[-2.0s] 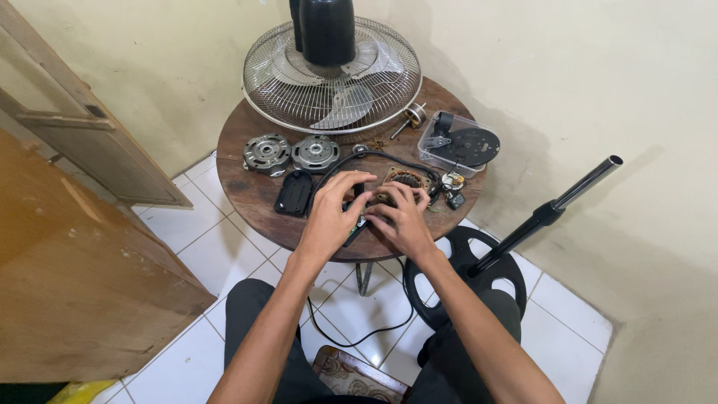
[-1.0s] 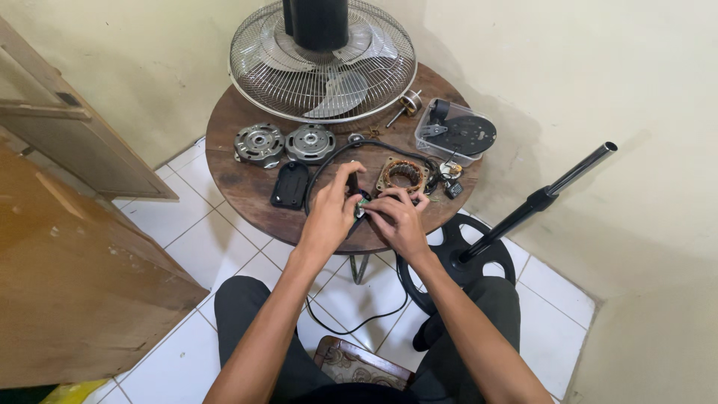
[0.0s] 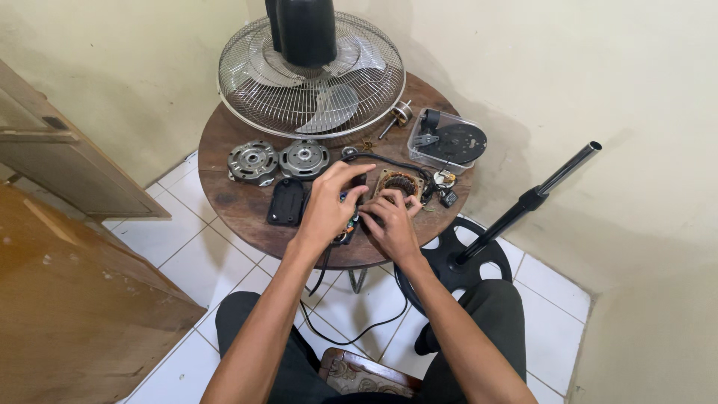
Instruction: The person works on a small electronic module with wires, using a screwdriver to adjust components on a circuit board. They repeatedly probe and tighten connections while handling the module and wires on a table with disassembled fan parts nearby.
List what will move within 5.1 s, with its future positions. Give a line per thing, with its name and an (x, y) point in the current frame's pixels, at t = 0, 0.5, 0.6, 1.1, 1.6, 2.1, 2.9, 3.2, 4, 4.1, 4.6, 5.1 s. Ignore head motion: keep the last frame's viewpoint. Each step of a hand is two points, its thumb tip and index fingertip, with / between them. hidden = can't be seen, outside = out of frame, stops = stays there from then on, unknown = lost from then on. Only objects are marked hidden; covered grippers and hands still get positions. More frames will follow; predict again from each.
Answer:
black-handled screwdriver: (356, 187) (349, 195) (345, 196) (361, 193) (363, 193) (355, 200) (346, 198) (358, 191) (356, 199) (351, 195) stops
left hand: (362, 192)/(370, 167) (362, 193)/(362, 175) (355, 194)/(361, 177) (377, 194)/(376, 179) (371, 195)/(380, 176) (365, 201)/(370, 186) (356, 200)/(361, 181) (361, 198)/(369, 175) (358, 201)/(373, 180) (355, 197)/(366, 175) (356, 198)/(362, 175) (352, 201)/(359, 179)

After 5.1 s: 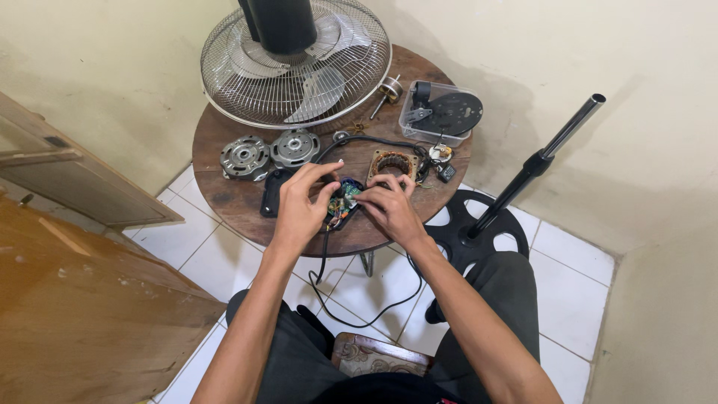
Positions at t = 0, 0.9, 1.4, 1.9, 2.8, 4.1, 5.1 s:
black-handled screwdriver: (330, 182) (338, 180) (336, 182) (342, 180) (349, 188) (339, 178) (344, 181)
left hand: (336, 186)/(340, 162) (348, 183)/(348, 161) (346, 184)/(347, 164) (352, 186)/(350, 166) (351, 191)/(361, 166) (349, 180)/(346, 157) (355, 184)/(344, 164)

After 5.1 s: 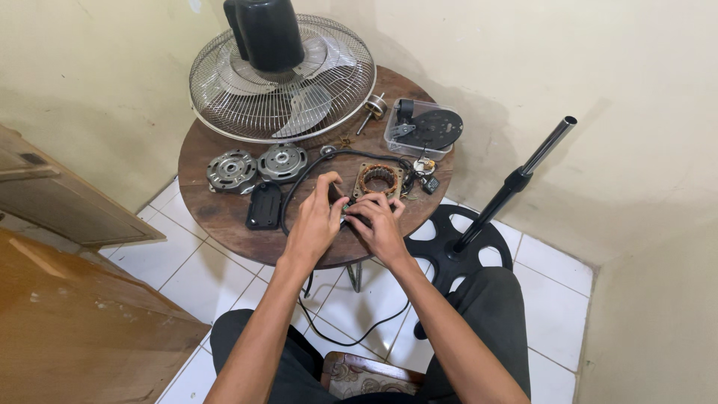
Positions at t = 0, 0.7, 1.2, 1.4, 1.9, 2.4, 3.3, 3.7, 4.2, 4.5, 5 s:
left hand: (345, 198)/(335, 179) (345, 197)/(329, 183) (346, 199)/(330, 183) (347, 198)/(332, 183) (351, 195)/(335, 180) (348, 189)/(352, 158) (341, 188)/(338, 163) (345, 186)/(340, 171) (348, 191)/(346, 176) (336, 189)/(346, 167) (337, 197)/(346, 180)
right hand: (347, 222)/(349, 212) (347, 220)/(347, 213) (346, 221)/(347, 214) (346, 222)/(346, 214) (345, 222)/(348, 215) (345, 221)/(347, 214) (351, 215)/(344, 206) (344, 196)/(340, 176) (345, 197)/(349, 185) (346, 198)/(342, 182) (344, 205)/(340, 194)

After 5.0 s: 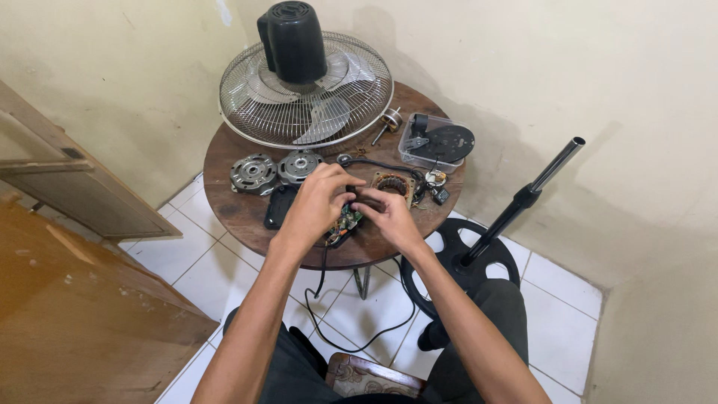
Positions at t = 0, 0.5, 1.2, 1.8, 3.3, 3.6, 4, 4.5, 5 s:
black-handled screwdriver: (350, 193) (356, 194) (360, 196) (364, 192) (358, 197) (369, 207) (376, 211) (333, 190) (332, 192)
black wired module with circuit board: (344, 222) (344, 222) (344, 222) (344, 222) (344, 222) (340, 221) (335, 221) (329, 220) (336, 218)
left hand: (351, 199)/(360, 182) (358, 193)/(363, 181) (364, 202)/(368, 189) (371, 196)/(365, 183) (365, 198)/(365, 184) (369, 206)/(384, 190) (378, 204)/(381, 190) (343, 193)/(340, 177) (340, 194)/(336, 181)
right hand: (357, 207)/(353, 197) (357, 208)/(360, 190) (359, 216)/(360, 205) (364, 213)/(371, 199) (361, 217)/(360, 203) (363, 214)/(367, 202) (365, 217)/(372, 204) (346, 221)/(344, 191) (349, 230)/(352, 217)

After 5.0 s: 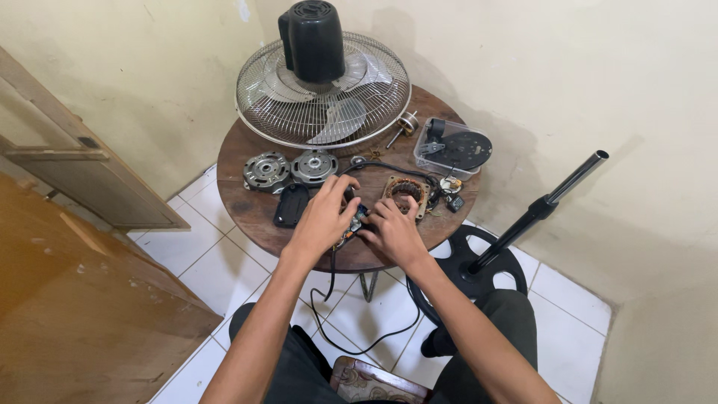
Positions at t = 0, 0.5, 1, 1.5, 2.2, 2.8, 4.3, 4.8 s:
black-handled screwdriver: (350, 198) (363, 203) (367, 202) (358, 206) (368, 192) (367, 199) (372, 195) hidden
black wired module with circuit board: (353, 223) (360, 227) (363, 219) (363, 224) (368, 217) (357, 219) (365, 216) (351, 206)
left hand: (358, 200)/(354, 186) (373, 206)/(381, 180) (380, 203)/(375, 187) (369, 210)/(374, 187) (376, 187)/(372, 168) (367, 196)/(388, 173) (381, 168)/(371, 187) (366, 172)/(374, 188)

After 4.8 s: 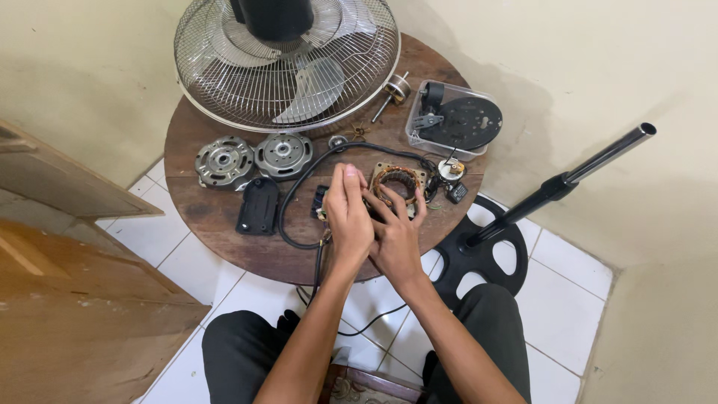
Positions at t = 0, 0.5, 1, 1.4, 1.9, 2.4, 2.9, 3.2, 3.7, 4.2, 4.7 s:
black-handled screwdriver: hidden hidden hidden hidden (334, 173) (325, 198) (326, 215) (333, 222) (306, 205) (318, 206) (339, 202)
black wired module with circuit board: (334, 205) (359, 210) (356, 205) (339, 200) (350, 202) (349, 204) (345, 202) (345, 202) (344, 211) (348, 210) (354, 207)
left hand: (350, 168)/(361, 186) (367, 163)/(352, 188) (353, 170)/(369, 187) (363, 152)/(366, 184) (339, 157)/(341, 172) (340, 195)/(335, 194) (338, 215)/(335, 211) (344, 220)/(336, 211) (317, 200)/(317, 201) (330, 203)/(326, 203) (354, 199)/(336, 198)

